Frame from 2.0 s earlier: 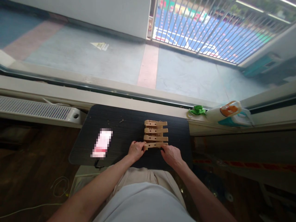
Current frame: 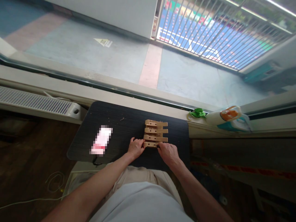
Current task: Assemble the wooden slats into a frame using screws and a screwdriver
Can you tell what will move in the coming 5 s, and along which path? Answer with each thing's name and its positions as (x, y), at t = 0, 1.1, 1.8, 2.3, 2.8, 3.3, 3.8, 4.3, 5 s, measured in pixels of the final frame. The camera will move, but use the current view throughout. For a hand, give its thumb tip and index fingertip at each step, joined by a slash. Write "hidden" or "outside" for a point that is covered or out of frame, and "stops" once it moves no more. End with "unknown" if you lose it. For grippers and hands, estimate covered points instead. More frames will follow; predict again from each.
small black-handled screwdriver: hidden hidden hidden hidden hidden hidden hidden (159, 141) (159, 147)
left hand: (144, 145)/(145, 143) (144, 145)/(144, 143) (144, 145)/(144, 143) (144, 145)/(144, 143) (144, 145)/(144, 143) (144, 145)/(144, 143) (142, 149)/(142, 140) (140, 150)/(143, 141) (155, 150)/(157, 147)
right hand: (160, 147)/(160, 149) (160, 148)/(160, 150) (160, 147)/(160, 149) (160, 147)/(160, 148) (160, 147)/(159, 148) (160, 147)/(159, 148) (159, 145)/(159, 145) (159, 140)/(159, 140) (159, 148)/(159, 146)

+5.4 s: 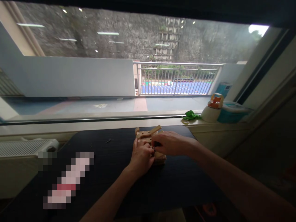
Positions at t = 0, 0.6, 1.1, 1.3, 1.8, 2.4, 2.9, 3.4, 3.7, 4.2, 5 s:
right hand: (156, 148)/(155, 149) (154, 146)/(154, 146) (154, 146)/(153, 147) (153, 145)/(153, 144) (153, 142)/(155, 144) (153, 143)/(154, 145) (152, 143)/(154, 147) (154, 145)/(155, 147) (154, 146)/(155, 147) (152, 146)/(154, 148) (151, 144)/(154, 146)

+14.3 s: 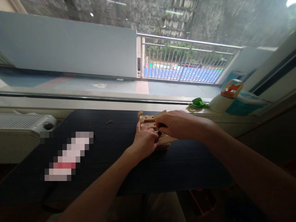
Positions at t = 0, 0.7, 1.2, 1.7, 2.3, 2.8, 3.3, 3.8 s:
wooden slat with two holes: (161, 141) (161, 140) (161, 141) (161, 141) (161, 141) (161, 141) (154, 142) (154, 142)
left hand: (159, 141)/(157, 144) (159, 142)/(157, 144) (159, 142)/(157, 144) (159, 142)/(157, 143) (159, 141)/(157, 143) (159, 141)/(157, 144) (136, 140)/(134, 129) (143, 148)/(140, 136)

